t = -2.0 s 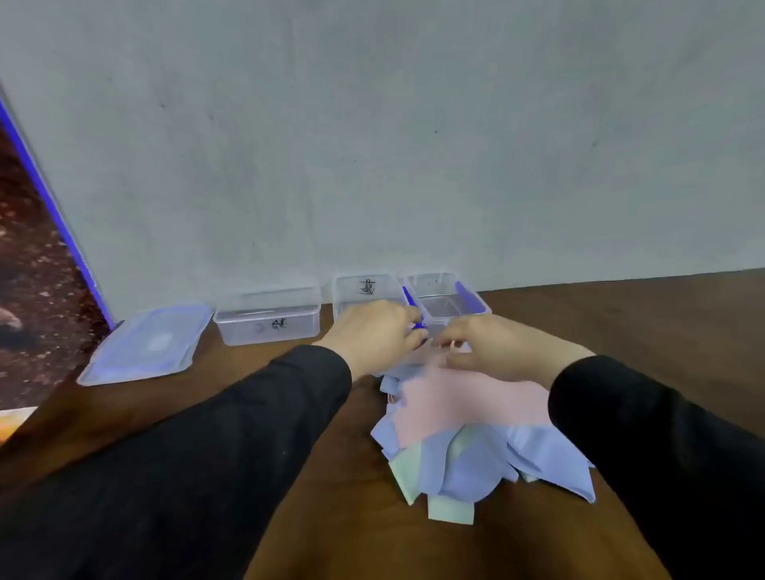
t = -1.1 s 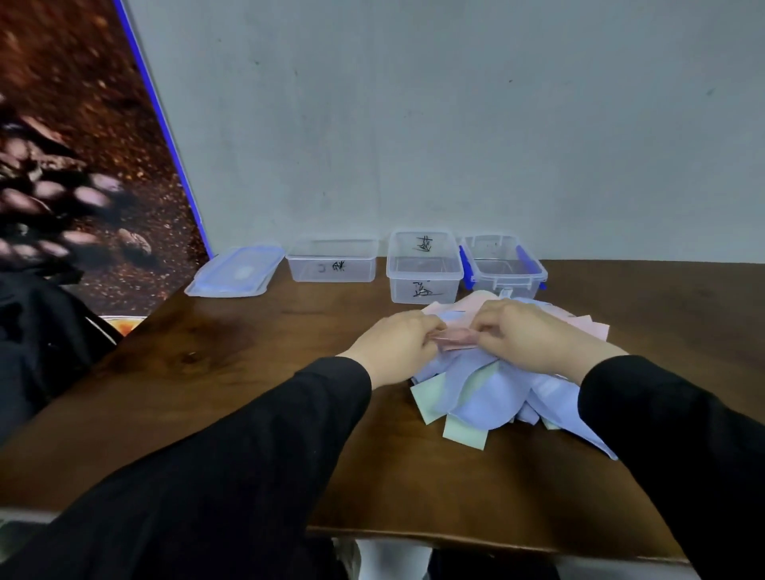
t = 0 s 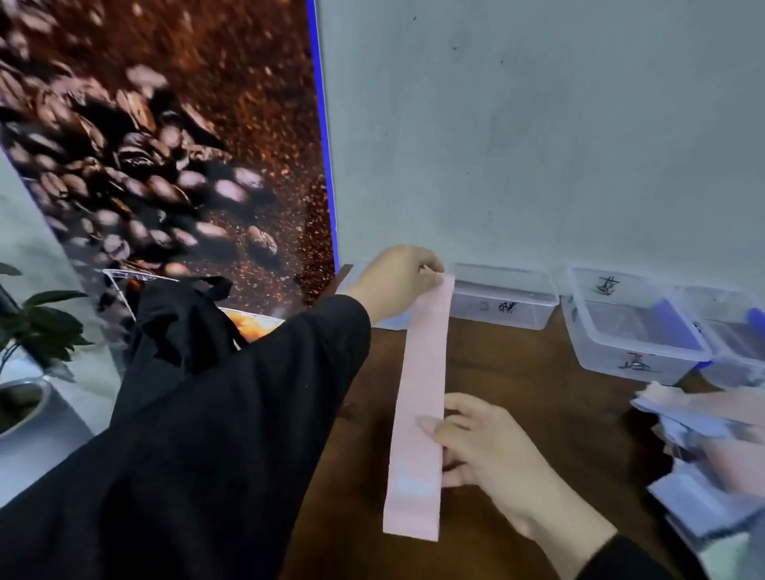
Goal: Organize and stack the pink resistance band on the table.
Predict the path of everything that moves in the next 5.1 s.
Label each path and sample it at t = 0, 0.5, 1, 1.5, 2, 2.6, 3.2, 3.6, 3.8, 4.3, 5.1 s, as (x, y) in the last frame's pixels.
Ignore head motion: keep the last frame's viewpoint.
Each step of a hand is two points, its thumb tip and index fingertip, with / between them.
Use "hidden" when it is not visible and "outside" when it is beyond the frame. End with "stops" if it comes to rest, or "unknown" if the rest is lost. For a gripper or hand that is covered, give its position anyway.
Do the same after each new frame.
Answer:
pink resistance band: (421, 401) (413, 437) (416, 431) stops
pink resistance band: hidden outside outside outside outside (574, 370) (514, 431) (514, 360) (510, 352) (419, 370) (407, 441)
left hand: (436, 274)/(437, 270) (420, 377)/(429, 354) (558, 395)/(556, 380) (693, 435)/(700, 415) outside (657, 258)/(624, 245) (531, 352)/(526, 365) (544, 263)/(527, 277) (547, 249)/(530, 265) (465, 259)/(455, 264) (447, 379)/(435, 352)
right hand: (426, 419)/(422, 401) (422, 445)/(432, 400) (607, 413)/(603, 386) outside outside (637, 350)/(620, 351) (532, 387)/(520, 388) (509, 414)/(522, 387) (511, 401)/(506, 389) (433, 454)/(431, 428) (434, 455)/(427, 426)

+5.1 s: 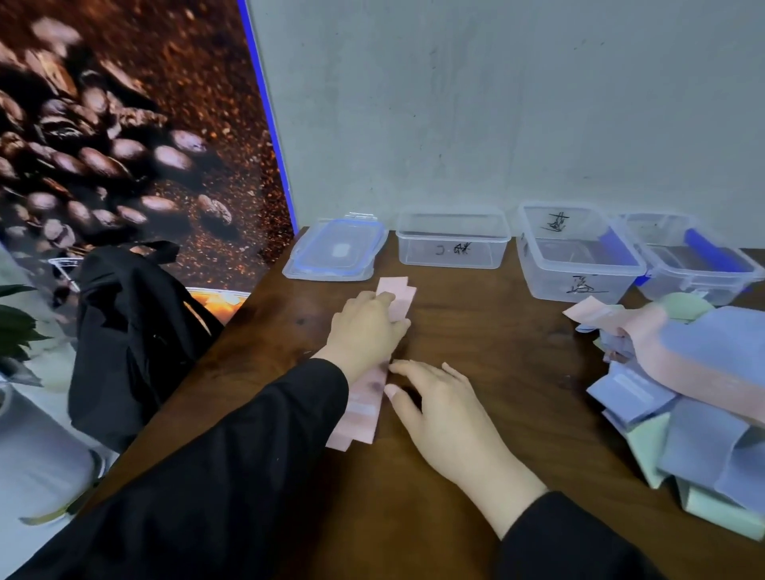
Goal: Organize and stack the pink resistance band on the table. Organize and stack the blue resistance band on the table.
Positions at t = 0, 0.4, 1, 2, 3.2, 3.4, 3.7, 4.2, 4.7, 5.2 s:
pink resistance band: (372, 383) (344, 390) (344, 390) (344, 390) (344, 390) (344, 390) (344, 390) hidden hidden hidden
pink resistance band: (681, 367) (681, 367) (648, 332) (380, 322) (406, 365) stops
blue resistance band: hidden hidden hidden hidden (692, 340) (682, 338) (706, 327) outside (533, 325) (495, 391)
left hand: (403, 318)/(392, 295) (505, 334)/(501, 319) (509, 311)/(503, 287) (368, 226)/(378, 204) (553, 349)/(550, 341) (552, 349)/(550, 343) (557, 344)/(556, 333) (586, 255)/(602, 262) (465, 163)/(472, 178) (478, 343)/(478, 331)
right hand: (389, 382)/(383, 359) (580, 301)/(580, 293) (586, 296)/(584, 297) (377, 373)/(391, 330) (667, 347)/(668, 325) (661, 348)/(671, 326) (670, 326)/(690, 335) (596, 275)/(592, 282) (494, 350)/(483, 340) (504, 384)/(498, 366)

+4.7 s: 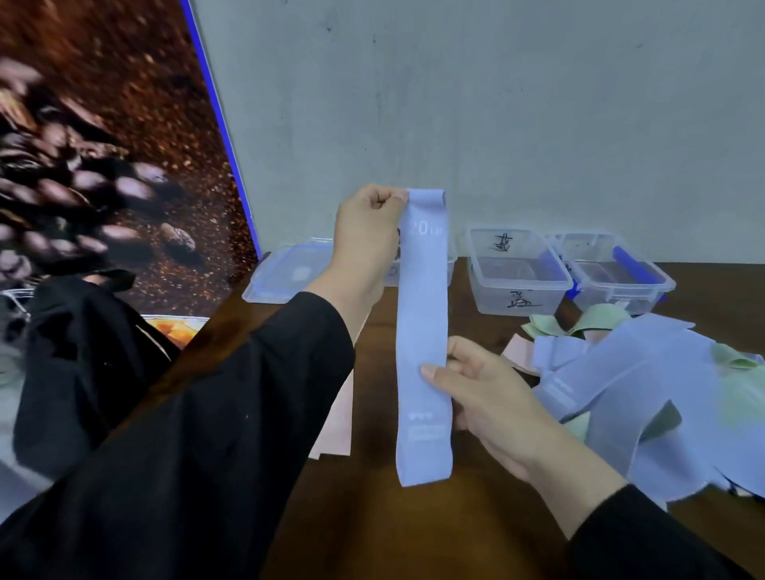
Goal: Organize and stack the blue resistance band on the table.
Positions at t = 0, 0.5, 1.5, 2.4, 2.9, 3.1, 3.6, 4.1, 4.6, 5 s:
blue resistance band: (423, 335) (425, 399) (417, 466) (417, 466) (417, 466) (417, 466) hidden hidden hidden hidden
blue resistance band: (610, 361) (610, 361) (615, 368) (438, 330) (425, 330) (418, 369) (421, 395) (443, 391) stops
blue resistance band: hidden hidden hidden (640, 397) (640, 397) (640, 397) (640, 397) (640, 397) (667, 372) (600, 389)
left hand: (395, 194)/(403, 207) (425, 357)/(426, 346) (522, 357)/(537, 360) (412, 213)/(446, 185) (394, 201)/(407, 201) (409, 261)/(416, 250) (418, 356)/(417, 336) (528, 368)/(535, 367) (569, 430)/(574, 420) (584, 391)/(577, 380)
right hand: (423, 361)/(416, 353) (443, 394)/(439, 377) (543, 385)/(543, 357) (443, 324)/(434, 310) (424, 376)/(421, 376) (423, 397)/(458, 437) (434, 409)/(436, 395) (569, 402)/(562, 397) (622, 451)/(603, 454) (609, 384)/(601, 404)

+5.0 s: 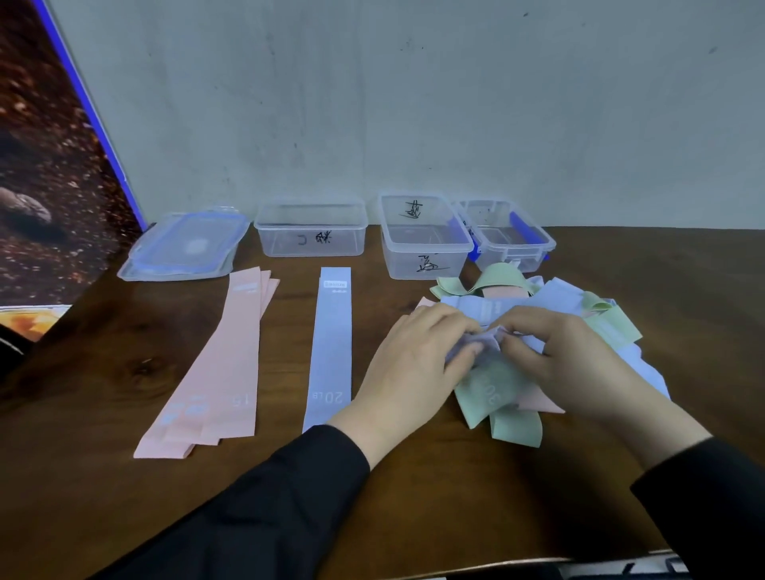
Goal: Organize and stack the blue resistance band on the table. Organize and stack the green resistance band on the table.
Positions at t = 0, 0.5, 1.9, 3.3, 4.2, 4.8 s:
blue resistance band: (490, 338) (449, 253) (339, 363) (331, 374) stops
green resistance band: (490, 389) (490, 389) (490, 389) (401, 320) (397, 351) (384, 370)
left hand: (476, 341)/(471, 332) (398, 171)/(408, 183) (342, 324)/(347, 309) (371, 201)/(372, 212) (341, 334)/(375, 304) (364, 322)/(381, 311)
right hand: (496, 332)/(490, 352) (455, 269)/(463, 289) (362, 362)/(347, 346) (401, 356)/(397, 332) (391, 382)/(386, 352) (379, 353)/(369, 321)

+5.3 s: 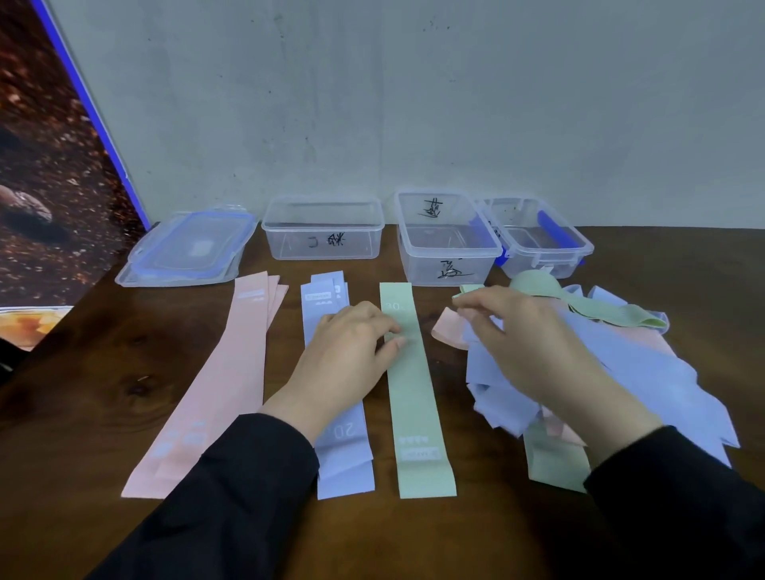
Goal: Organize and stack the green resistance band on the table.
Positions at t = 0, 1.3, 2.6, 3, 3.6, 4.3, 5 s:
blue resistance band: (622, 359) (552, 382) (612, 269) (562, 203) (410, 284) (336, 252) (356, 188)
left hand: (400, 334)/(400, 324) (415, 344)/(420, 328) (492, 137)/(490, 142) (455, 10)/(450, 24) (354, 120)/(353, 130) (303, 95)/(306, 102) (322, 19)/(333, 24)
right hand: (468, 309)/(451, 301) (476, 362)/(477, 356) (544, 223)/(551, 222) (509, 254)/(506, 249) (409, 357)/(396, 330) (378, 340)/(375, 373) (339, 296)/(378, 245)

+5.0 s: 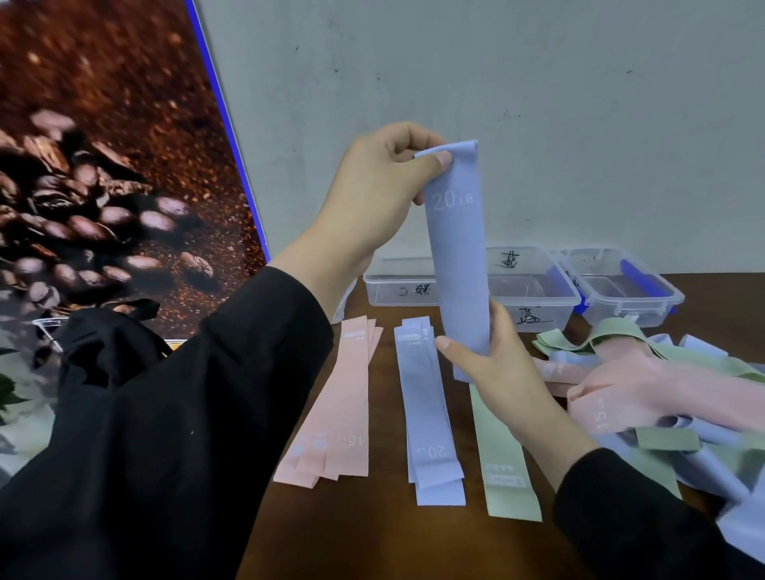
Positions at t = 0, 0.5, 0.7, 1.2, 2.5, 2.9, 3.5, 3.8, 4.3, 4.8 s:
blue resistance band: (460, 263) (421, 365) (423, 382) (426, 405) (444, 394) (444, 394) (444, 394) (444, 394) hidden hidden
blue resistance band: (746, 524) (746, 524) (746, 524) (746, 524) outside outside (473, 273) (422, 329) (427, 394) (439, 433)
left hand: (435, 158)/(443, 161) (404, 256)/(407, 259) (409, 289)/(413, 293) (429, 340)/(429, 345) (719, 567)/(688, 572) (695, 343)/(688, 361) (425, 152)/(428, 180) (387, 214)/(385, 235) (431, 338)/(433, 319) (461, 371)/(460, 359)
right hand: (436, 335)/(466, 296) (423, 431)/(428, 388) (427, 444)/(441, 385) (425, 444)/(427, 431) (728, 548)/outside (722, 397)/(715, 425) (483, 339)/(471, 340) (436, 409)/(431, 395) (420, 446)/(428, 402) (531, 417)/(504, 393)

